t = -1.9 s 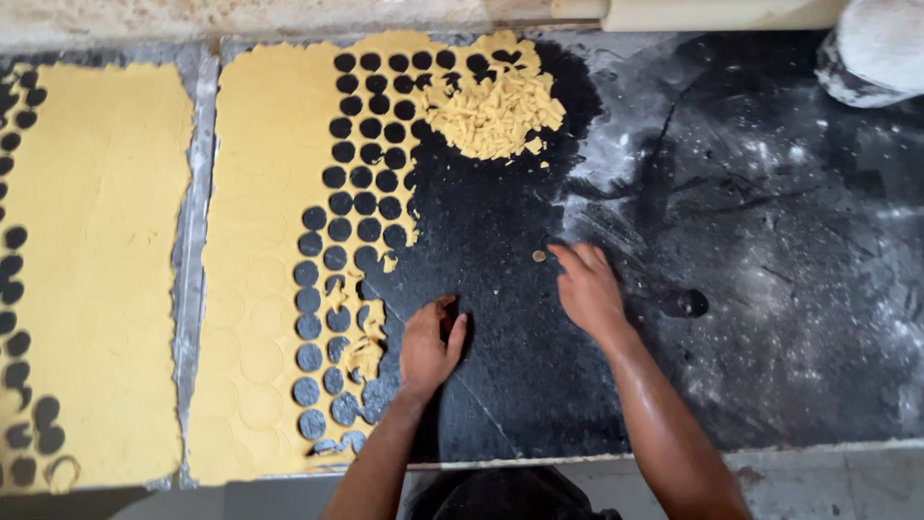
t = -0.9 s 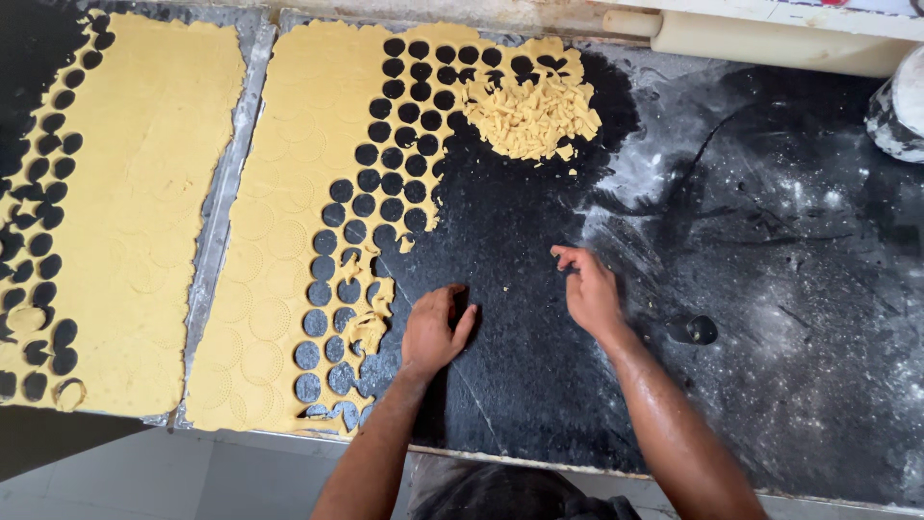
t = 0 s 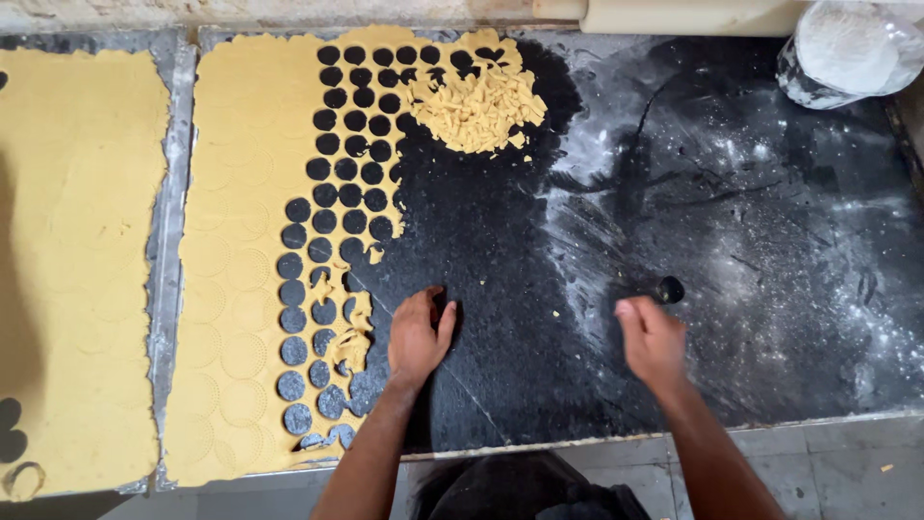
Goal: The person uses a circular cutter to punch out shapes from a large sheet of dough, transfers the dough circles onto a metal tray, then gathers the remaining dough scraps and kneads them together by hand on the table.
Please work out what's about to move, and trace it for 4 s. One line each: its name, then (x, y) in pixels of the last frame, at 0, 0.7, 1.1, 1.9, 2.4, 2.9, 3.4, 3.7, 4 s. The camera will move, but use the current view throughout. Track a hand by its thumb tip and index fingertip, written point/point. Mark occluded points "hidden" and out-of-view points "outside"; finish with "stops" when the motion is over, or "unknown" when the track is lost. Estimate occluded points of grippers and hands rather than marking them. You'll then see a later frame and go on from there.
round metal dough cutter: (666, 290) (666, 290) (617, 268) outside outside stops
mass of yellow dough scraps: (475, 108) (475, 108) (475, 108) (475, 108) (475, 108) (452, 110) (431, 153) (423, 138) (417, 128)
left hand: (452, 306)/(438, 291) (455, 303)/(443, 288) (453, 301)/(440, 286) (450, 299)/(434, 283) (446, 278)/(429, 262) (450, 233)/(425, 206) (449, 231)/(414, 203) stops
right hand: (615, 305)/(613, 305) (631, 317)/(651, 309) (604, 279)/(634, 236) outside outside (490, 67)/(490, 62) (470, 37)/(472, 34) (430, 83)/(428, 84) (390, 37)/(391, 26)

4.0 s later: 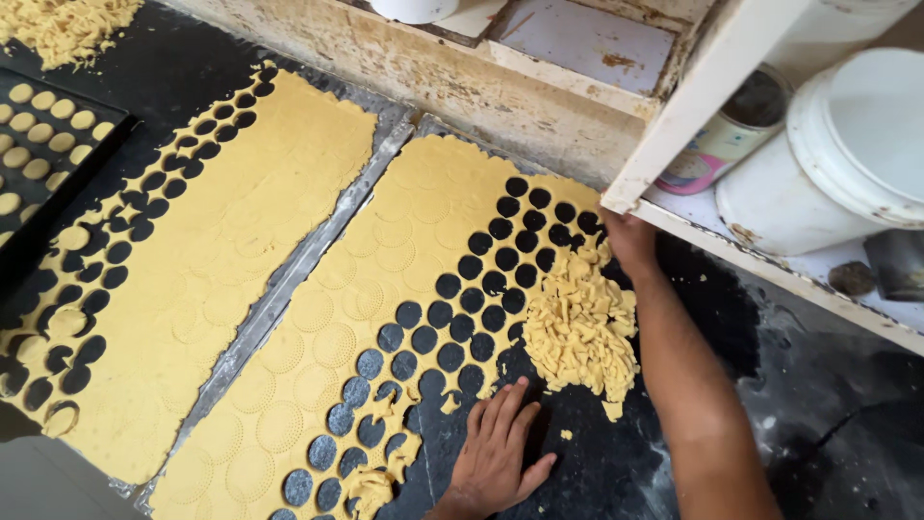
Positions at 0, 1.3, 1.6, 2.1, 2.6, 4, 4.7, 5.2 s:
mass of yellow dough scraps: (580, 326) (571, 328) (569, 311) (572, 313) (581, 336) stops
left hand: (551, 457)/(532, 402) (545, 451)/(530, 405) (547, 449)/(532, 405) (548, 450)/(532, 403) (547, 453)/(531, 405) outside outside outside
right hand: (600, 205)/(607, 194) (490, 252)/(497, 246) (554, 187)/(572, 165) (525, 181)/(534, 163) (557, 204)/(551, 193) (372, 431)/(378, 409) outside outside

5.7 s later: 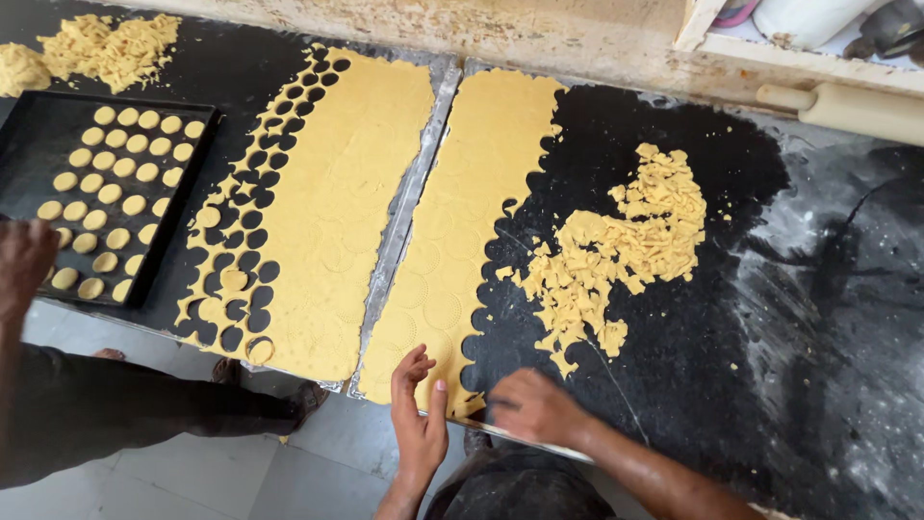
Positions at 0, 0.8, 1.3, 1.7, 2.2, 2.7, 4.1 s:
mass of yellow dough scraps: (614, 248) (623, 259) (611, 267) (596, 286) (572, 308) (575, 317) (588, 299)
left hand: (439, 382)/(422, 353) (425, 365)/(412, 336) (545, 275)/(523, 260) (602, 240)/(575, 225) (578, 241)/(546, 207) (567, 242)/(542, 209) (664, 227)/(623, 226)
right hand: (501, 419)/(502, 411) (541, 366)/(547, 350) (634, 272)/(641, 256) (676, 218)/(675, 210) (607, 199)/(595, 199) (611, 188)/(586, 209) (616, 261)/(637, 224)

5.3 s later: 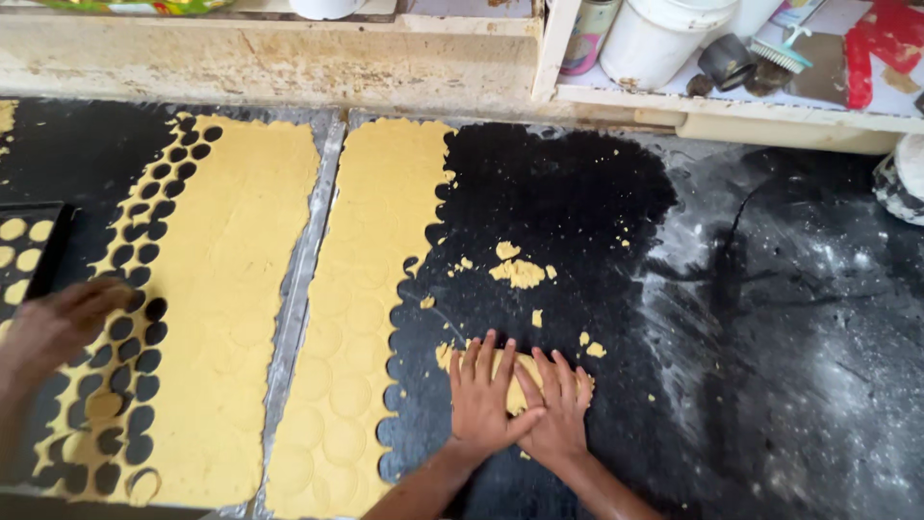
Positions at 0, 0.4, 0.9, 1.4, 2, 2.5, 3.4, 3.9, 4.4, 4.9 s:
mass of yellow dough scraps: (520, 381) (521, 335) (515, 394) (520, 408) (582, 318) (493, 237) (499, 383) (476, 364) (472, 253) (543, 283)
left hand: (542, 405)/(507, 341) (541, 322)/(507, 311) (448, 367)/(445, 347) (547, 428)/(517, 370) (606, 301)/(575, 292) (500, 215)/(482, 216) (476, 360)/(488, 347) (489, 354)/(469, 331) (484, 240)/(463, 232) (556, 275)/(533, 259)
right hand: (504, 407)/(519, 360) (517, 345)/(527, 314) (568, 388)/(572, 364) (506, 442)/(525, 385) (564, 343)/(582, 293) (481, 264)/(493, 215) (502, 396)/(510, 353) (469, 385)/(475, 337) (462, 279)/(475, 229) (535, 302)/(546, 262)

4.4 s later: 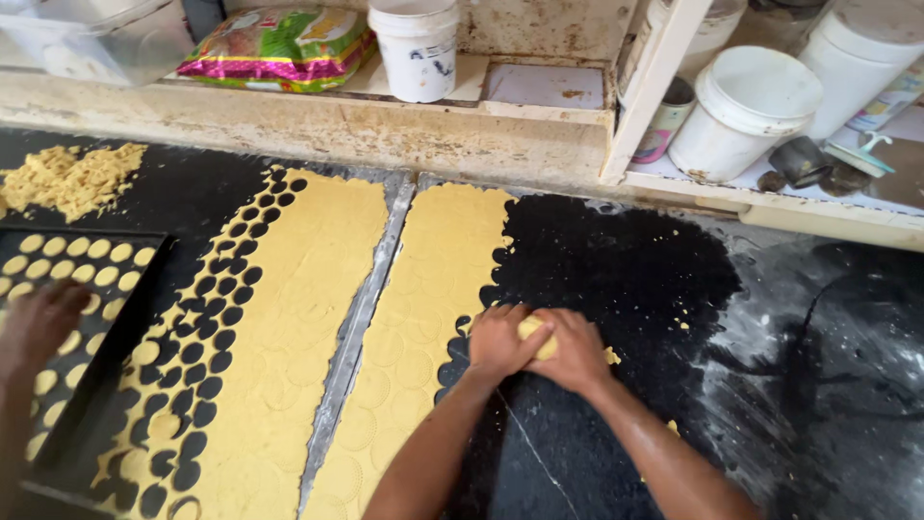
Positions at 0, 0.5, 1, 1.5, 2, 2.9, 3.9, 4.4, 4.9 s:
mass of yellow dough scraps: (537, 338) (608, 379) (599, 512) outside outside outside (589, 507) outside outside
left hand: (551, 328)/(529, 316) (626, 375)/(599, 352) (530, 465)/(543, 439) outside (711, 514)/(678, 486) outside/(637, 481) outside/(590, 472) outside outside/(540, 518)
right hand: (524, 363)/(541, 314) (598, 397)/(613, 356) (679, 501)/(685, 468) outside outside/(684, 490) outside outside/(589, 466) outside outside/(562, 518)

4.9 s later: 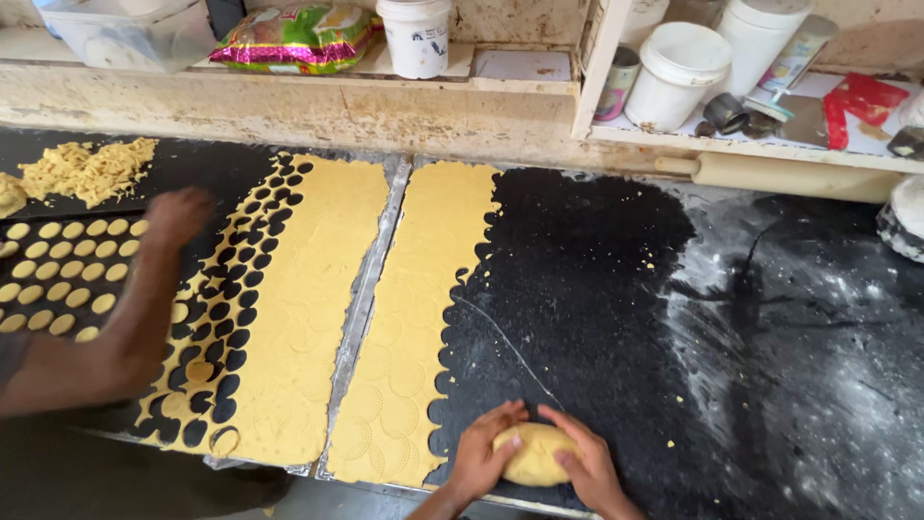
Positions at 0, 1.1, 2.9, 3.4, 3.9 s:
mass of yellow dough scraps: (536, 454) (504, 421) (420, 293) (205, 203) (205, 203)
left hand: (523, 440)/(525, 414) (505, 377)/(482, 344) unknown
right hand: (550, 450)/(544, 417) (493, 440)/(495, 388) (425, 274)/(419, 266) (304, 222)/(309, 199) (498, 312)/(494, 293)

